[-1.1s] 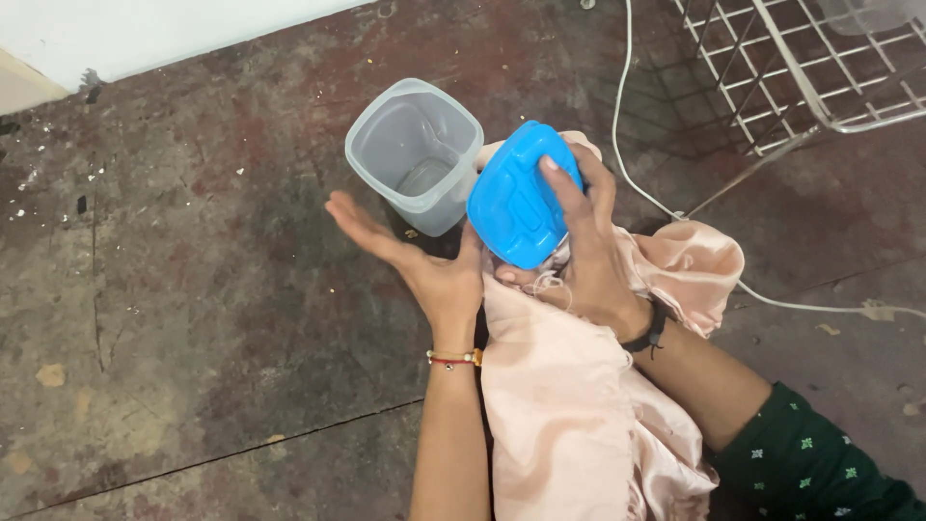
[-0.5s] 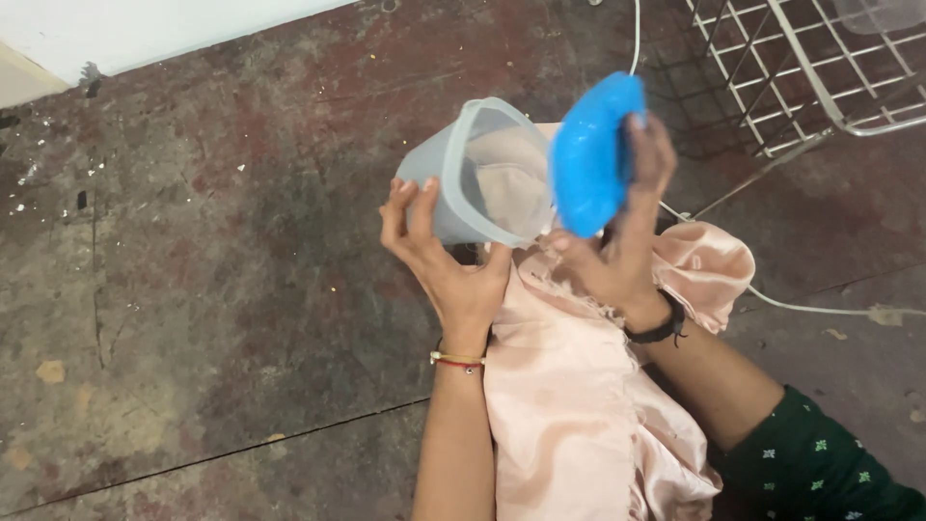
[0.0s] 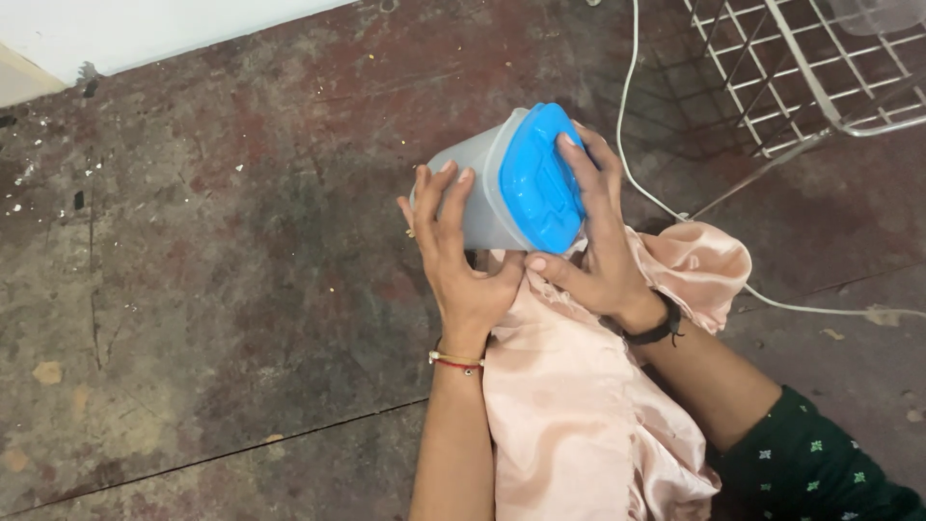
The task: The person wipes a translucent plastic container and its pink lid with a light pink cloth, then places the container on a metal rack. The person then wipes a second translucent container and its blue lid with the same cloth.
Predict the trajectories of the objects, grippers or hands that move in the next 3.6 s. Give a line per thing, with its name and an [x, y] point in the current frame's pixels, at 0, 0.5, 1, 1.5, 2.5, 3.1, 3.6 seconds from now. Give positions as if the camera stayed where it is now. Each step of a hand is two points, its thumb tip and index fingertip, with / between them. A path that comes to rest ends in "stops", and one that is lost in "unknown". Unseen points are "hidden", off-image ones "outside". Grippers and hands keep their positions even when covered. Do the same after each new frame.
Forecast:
translucent plastic container: [477, 185] [471, 170] [486, 137] [493, 121] [522, 124] [467, 131] [420, 188]
blue plastic lid: [543, 179] [530, 199] [519, 203] [515, 203] [516, 194] [463, 198] [348, 178]
left hand: [520, 244]/[470, 174] [506, 250]/[454, 172] [496, 227]/[462, 188] [481, 225]/[458, 194] [506, 230]/[448, 175] [504, 208]/[405, 178] [434, 213]/[337, 208]
right hand: [529, 267]/[569, 140] [526, 244]/[568, 139] [551, 207]/[562, 158] [549, 215]/[577, 163] [523, 253]/[541, 186] [523, 263]/[526, 225] [518, 269]/[538, 195]

